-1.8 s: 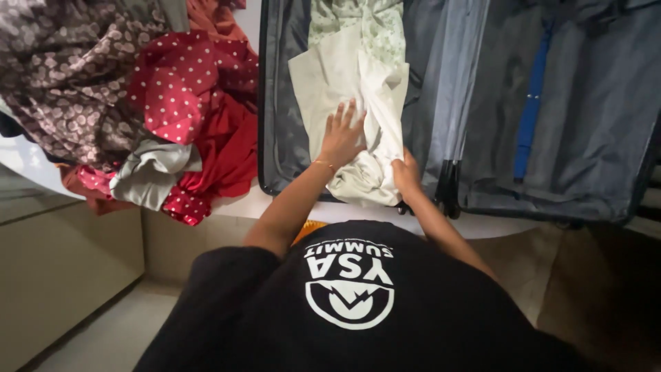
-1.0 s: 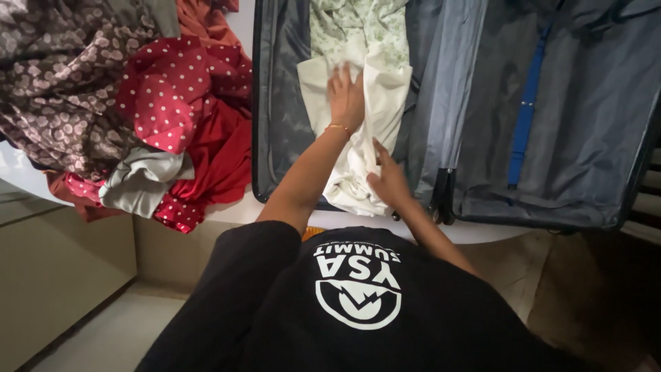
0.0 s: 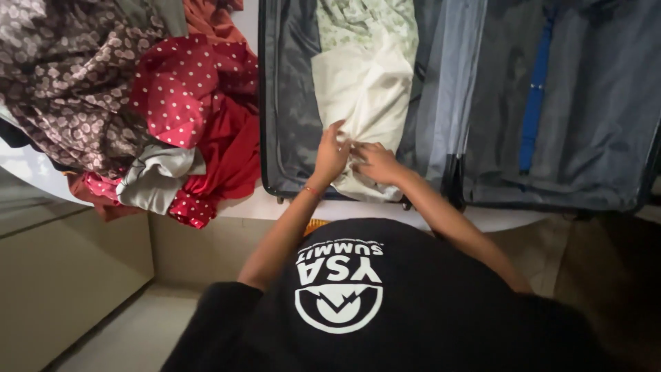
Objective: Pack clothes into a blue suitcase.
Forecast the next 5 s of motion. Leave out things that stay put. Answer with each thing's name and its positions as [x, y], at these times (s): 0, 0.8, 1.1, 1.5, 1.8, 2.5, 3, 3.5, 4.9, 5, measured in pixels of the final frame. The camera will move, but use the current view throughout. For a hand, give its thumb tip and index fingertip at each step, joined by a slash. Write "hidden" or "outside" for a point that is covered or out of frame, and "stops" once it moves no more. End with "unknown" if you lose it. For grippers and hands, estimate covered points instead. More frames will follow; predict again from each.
white and green floral dress: [365, 88] [362, 91] [364, 91] [367, 80] [363, 79] [359, 71] stops
left hand: [348, 142]/[344, 122] [357, 160]/[356, 159] [358, 152]/[352, 121] [339, 166]/[365, 146] [346, 152]/[361, 139] [337, 123]/[335, 115] [340, 114]/[330, 110] [328, 133]/[334, 111] [371, 127]/[373, 93] [374, 131]/[373, 89]
right hand: [354, 165]/[349, 147] [364, 190]/[360, 167] [371, 141]/[372, 137] [367, 129]/[375, 110] [368, 169]/[363, 144] [385, 124]/[387, 111] [392, 120]/[400, 102] [383, 140]/[359, 113] [396, 88]/[404, 72] [389, 93]/[386, 76]

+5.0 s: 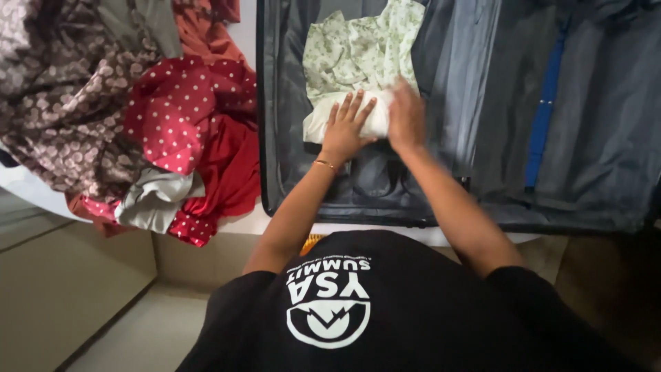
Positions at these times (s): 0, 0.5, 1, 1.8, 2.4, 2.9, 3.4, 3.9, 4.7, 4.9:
white and green floral dress: [362, 77] [361, 72] [370, 97] [362, 114] [368, 135] [352, 124] [378, 121] [422, 116] [486, 85] [486, 75]
left hand: [376, 140]/[374, 99] [354, 118]/[360, 94] [328, 101]/[321, 79] [347, 118]/[363, 118] [349, 159]/[370, 129] [326, 115]/[363, 112] [379, 105]/[379, 98] [429, 126]/[388, 93] [446, 142]/[421, 87] [460, 151]/[426, 98]
right hand: [391, 103]/[387, 86] [382, 139]/[378, 98] [394, 109]/[397, 97] [387, 128]/[369, 131] [398, 149]/[375, 143] [388, 141]/[376, 143] [392, 134]/[403, 113] [442, 138]/[433, 129] [476, 101]/[483, 85] [468, 105]/[477, 89]

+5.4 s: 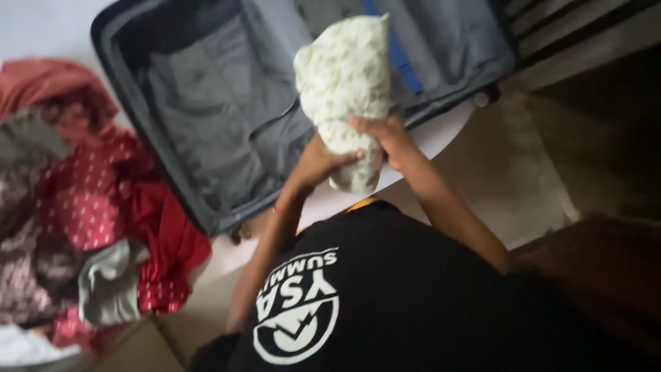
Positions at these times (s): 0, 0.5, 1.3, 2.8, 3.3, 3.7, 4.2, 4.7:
white and green floral dress: [348, 95] [365, 95] [403, 55] [363, 101] [363, 105] [368, 97] [371, 84] [368, 93]
left hand: [361, 155]/[351, 119] [372, 144]/[365, 123] [359, 179]/[351, 172] [364, 118]/[338, 106] [359, 120]/[347, 121] [351, 102]/[351, 106] [350, 87]/[338, 88] [339, 95]/[328, 99]
right hand: [355, 123]/[347, 104] [388, 112]/[372, 108] [417, 59]/[405, 47] [385, 108]/[375, 110] [384, 108]/[380, 105] [404, 78]/[372, 87] [400, 75]/[376, 83] [392, 81]/[367, 85]

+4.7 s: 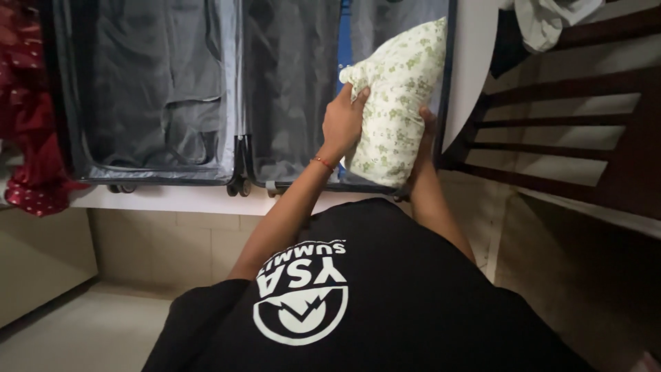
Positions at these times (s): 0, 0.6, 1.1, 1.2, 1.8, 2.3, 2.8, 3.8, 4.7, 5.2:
white and green floral dress: [395, 105] [393, 93] [372, 101] [371, 102] [379, 125] [384, 137] [387, 143] [401, 125] [394, 134] [396, 121]
left hand: [366, 91]/[355, 89] [403, 127]/[374, 61] [370, 125]/[373, 102] [370, 124]/[371, 102] [390, 143]/[369, 122] [389, 152]/[370, 121] [389, 182]/[366, 149] [381, 123]/[376, 89] [412, 77]/[398, 72] [409, 121]/[431, 103]
right hand: [423, 107]/[399, 96] [412, 102]/[396, 91] [401, 95]/[388, 88] [397, 90]/[394, 91] [381, 108]/[366, 89] [402, 106]/[385, 106] [385, 95]/[387, 103] [424, 154]/[422, 148] [394, 177]/[386, 172] [370, 161]/[410, 124]

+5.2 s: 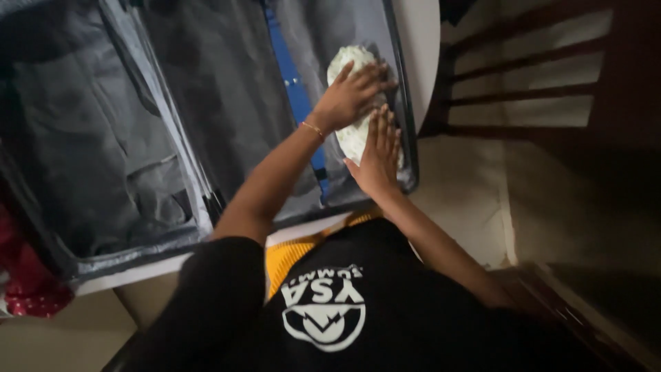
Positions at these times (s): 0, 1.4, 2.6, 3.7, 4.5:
white and green floral dress: [362, 112] [360, 130] [354, 137] [365, 121] [364, 130]
left hand: [376, 107]/[394, 82] [374, 193]/[377, 173] [350, 149]/[357, 138] [379, 56]/[369, 51] [381, 68]/[376, 65]
right hand: [345, 159]/[376, 113] [342, 76]/[351, 66] [382, 158]/[386, 135] [412, 173]/[401, 170] [374, 171]/[364, 171]

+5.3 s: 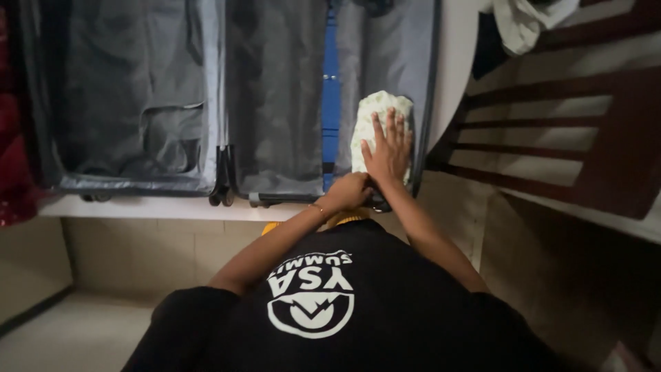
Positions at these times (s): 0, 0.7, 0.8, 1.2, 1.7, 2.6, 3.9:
white and green floral dress: [380, 136] [413, 148] [413, 148] [413, 148] [413, 148] hidden hidden
brown and pink patterned garment: hidden outside outside outside outside outside [226, 106]
left hand: [367, 189]/[368, 181] [289, 145]/[295, 137] [262, 139]/[265, 131] [132, 189]/[132, 175] [115, 199]/[113, 187] outside outside
right hand: [361, 139]/[375, 111] [312, 130]/[317, 106] [293, 121]/[299, 90] [223, 123]/[213, 112] [232, 118]/[224, 118] [210, 109]/[204, 102] [272, 142]/[278, 129]

